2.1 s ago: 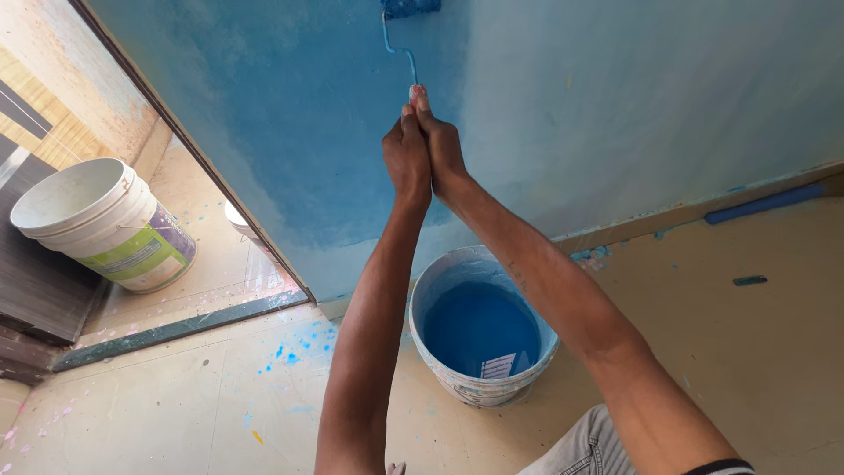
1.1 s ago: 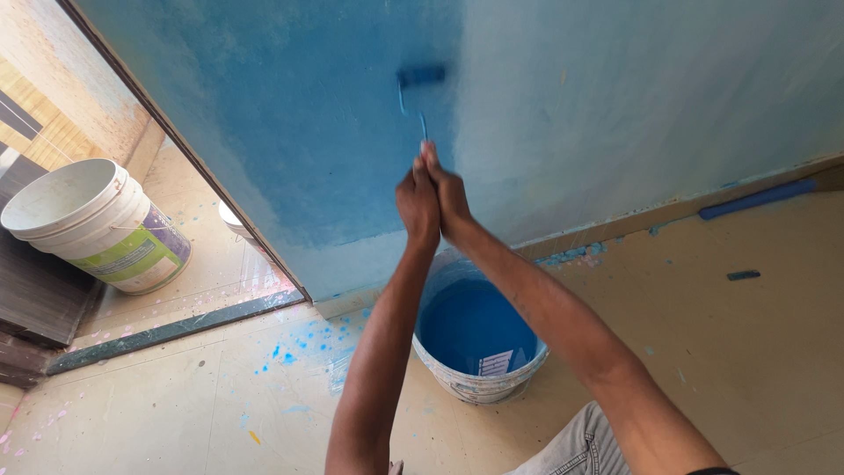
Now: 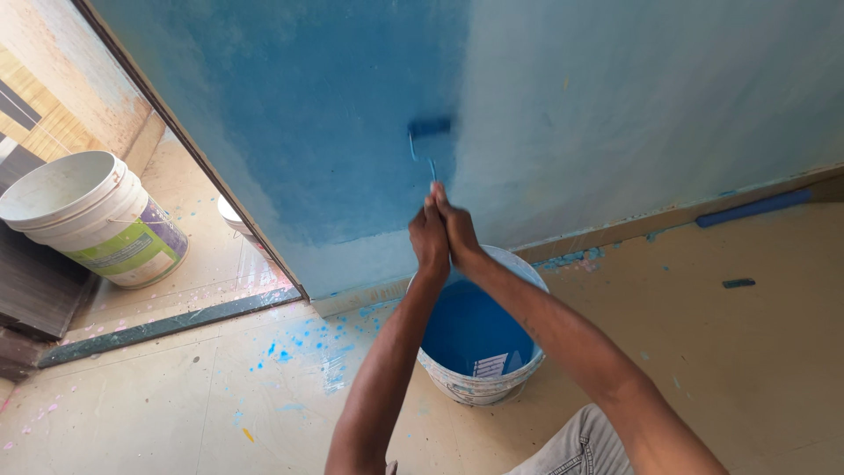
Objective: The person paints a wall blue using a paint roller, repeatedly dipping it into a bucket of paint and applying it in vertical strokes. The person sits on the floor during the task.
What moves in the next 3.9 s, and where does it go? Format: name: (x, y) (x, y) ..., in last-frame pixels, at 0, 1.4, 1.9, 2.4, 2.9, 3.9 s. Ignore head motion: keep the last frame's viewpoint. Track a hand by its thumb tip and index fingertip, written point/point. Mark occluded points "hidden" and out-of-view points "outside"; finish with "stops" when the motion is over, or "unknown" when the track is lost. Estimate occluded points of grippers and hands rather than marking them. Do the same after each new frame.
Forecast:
small blue paint roller: (430, 160) (421, 14) (336, 27) (346, 37) (313, 115) (324, 111)
left hand: (427, 199)/(437, 198) (454, 30)/(494, 27) (371, 42)/(405, 23) (385, 49)/(411, 21) (333, 158)/(359, 157) (321, 162)/(349, 176)
right hand: (439, 191)/(423, 202) (450, 23)/(485, 52) (363, 35)/(397, 55) (364, 39)/(391, 52) (339, 152)/(351, 187) (337, 160)/(324, 179)

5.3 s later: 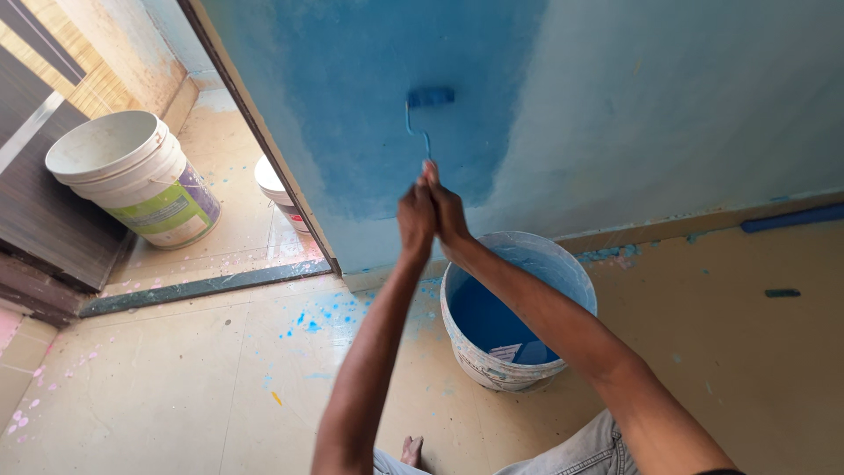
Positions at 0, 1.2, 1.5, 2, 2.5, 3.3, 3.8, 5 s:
small blue paint roller: (426, 133) (431, 172) (425, 161) (433, 88) (452, 203) (466, 199) (483, 141) (471, 174)
left hand: (418, 176)/(436, 195) (436, 205)/(449, 202) (417, 202)/(423, 201) (432, 141)/(444, 138) (448, 232)/(454, 237) (463, 228)/(468, 230) (477, 184)/(486, 192) (468, 211)/(474, 213)
right hand: (432, 172)/(412, 186) (445, 201)/(437, 225) (432, 199)/(412, 196) (445, 130)/(429, 159) (460, 231)/(446, 223) (474, 224)/(455, 223) (493, 178)/(472, 174) (481, 203)/(462, 208)

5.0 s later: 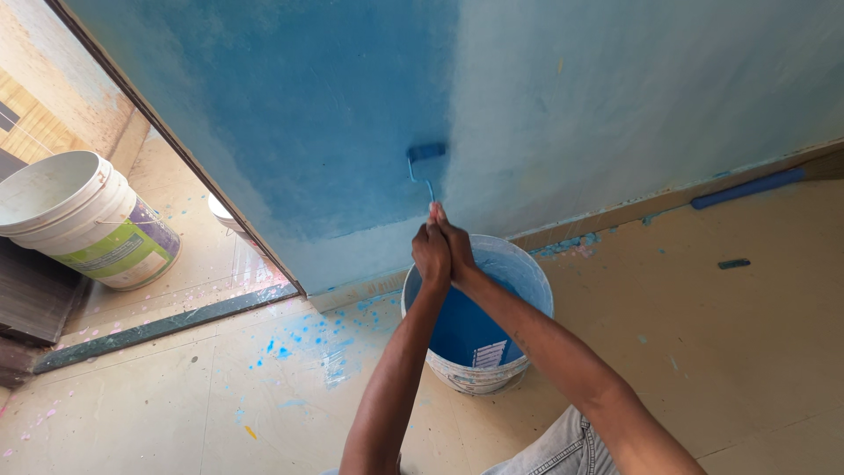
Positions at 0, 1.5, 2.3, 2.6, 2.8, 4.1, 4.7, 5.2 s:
small blue paint roller: (427, 181) (402, 194) (387, 194) (353, 199) (413, 194) (333, 222) (327, 232) (297, 169)
left hand: (429, 218)/(436, 218) (422, 221)/(444, 204) (410, 218)/(422, 198) (377, 215)/(390, 193) (434, 217)/(449, 204) (334, 256)/(351, 251) (324, 266)/(336, 261) (296, 218)/(315, 213)
right hand: (439, 209)/(423, 216) (424, 217)/(437, 232) (409, 214)/(429, 229) (377, 218)/(400, 234) (435, 213)/(452, 233) (343, 250)/(337, 273) (338, 261)/(327, 274) (316, 211)/(303, 229)

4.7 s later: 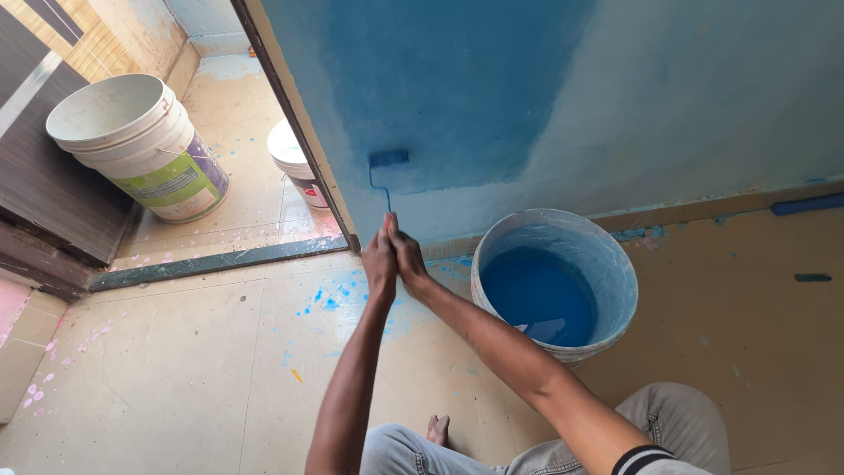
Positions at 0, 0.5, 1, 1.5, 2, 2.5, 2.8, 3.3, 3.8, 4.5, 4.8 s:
small blue paint roller: (385, 189) (367, 118) (392, 216) (393, 196) (396, 193) (399, 202) (400, 203) (401, 203) (403, 205) (470, 184) (480, 182)
left hand: (380, 223)/(390, 220) (362, 169)/(379, 167) (388, 242)/(395, 241) (388, 224)/(398, 223) (392, 227)/(402, 227) (394, 237)/(402, 233) (397, 237)/(402, 235) (397, 236)/(403, 235) (404, 242)/(392, 240) (453, 218)/(446, 213) (464, 216)/(455, 212)
right hand: (392, 220)/(377, 232) (381, 165)/(362, 182) (398, 244)/(391, 241) (400, 228)/(393, 224) (404, 227)/(391, 231) (407, 235)/(395, 235) (407, 236)/(397, 235) (408, 235)/(397, 235) (408, 238)/(385, 244) (461, 216)/(432, 225) (471, 211)/(445, 225)

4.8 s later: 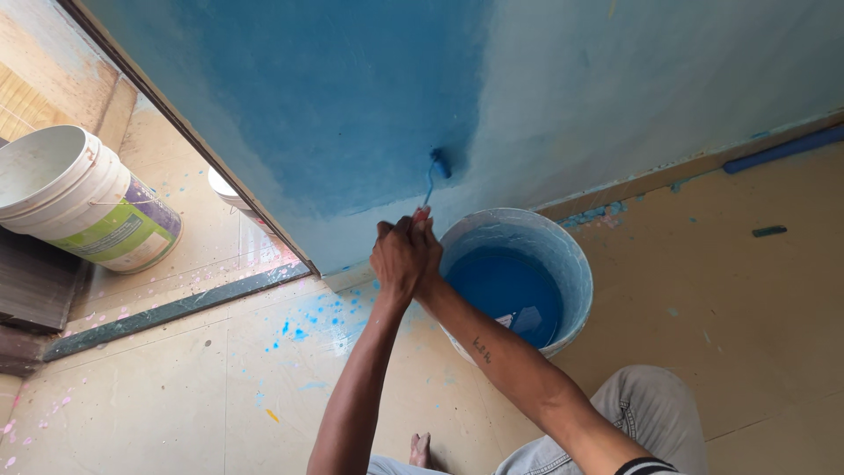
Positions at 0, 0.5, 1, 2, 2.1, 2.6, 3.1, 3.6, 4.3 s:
small blue paint roller: (431, 186) (425, 190) (413, 197) (440, 194) (430, 197) (447, 193) (453, 164) (452, 189) (445, 145)
left hand: (420, 223)/(412, 220) (419, 229)/(409, 225) (407, 235)/(398, 233) (432, 226)/(423, 229) (423, 231)/(415, 236) (440, 230)/(440, 235) (461, 209)/(463, 202) (460, 224)/(465, 219) (455, 198)/(460, 190)
right hand: (427, 217)/(401, 236) (430, 219)/(405, 224) (422, 224)/(402, 219) (439, 212)/(419, 213) (432, 217)/(413, 211) (447, 209)/(422, 213) (470, 195)/(453, 203) (467, 212)/(451, 221) (465, 181)/(446, 201)

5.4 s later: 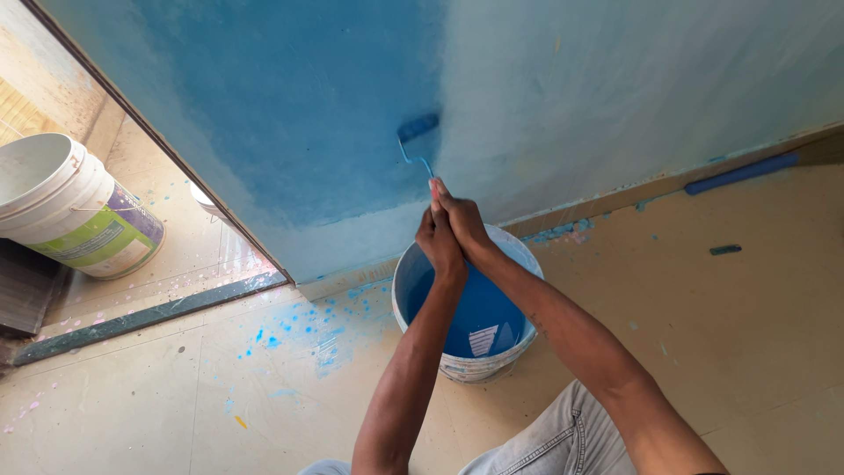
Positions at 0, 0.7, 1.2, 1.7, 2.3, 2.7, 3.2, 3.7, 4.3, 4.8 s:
small blue paint roller: (422, 158) (417, 134) (411, 126) (386, 124) (361, 120) (356, 120) (344, 111) (345, 121) (318, 179) (332, 171)
left hand: (436, 205)/(447, 198) (434, 182)/(445, 174) (433, 175)/(450, 167) (421, 162)/(431, 144) (393, 161)/(405, 142) (389, 165)/(401, 150) (358, 173)/(368, 164) (336, 181)/(343, 181) (308, 227)/(311, 225) (333, 216)/(343, 215)
right hand: (440, 186)/(429, 211) (439, 164)/(434, 199) (434, 156)/(439, 194) (411, 142)/(432, 181) (388, 142)/(410, 182) (381, 142)/(401, 184) (368, 151)/(364, 186) (357, 167)/(331, 170) (331, 219)/(308, 219) (347, 199)/(334, 220)

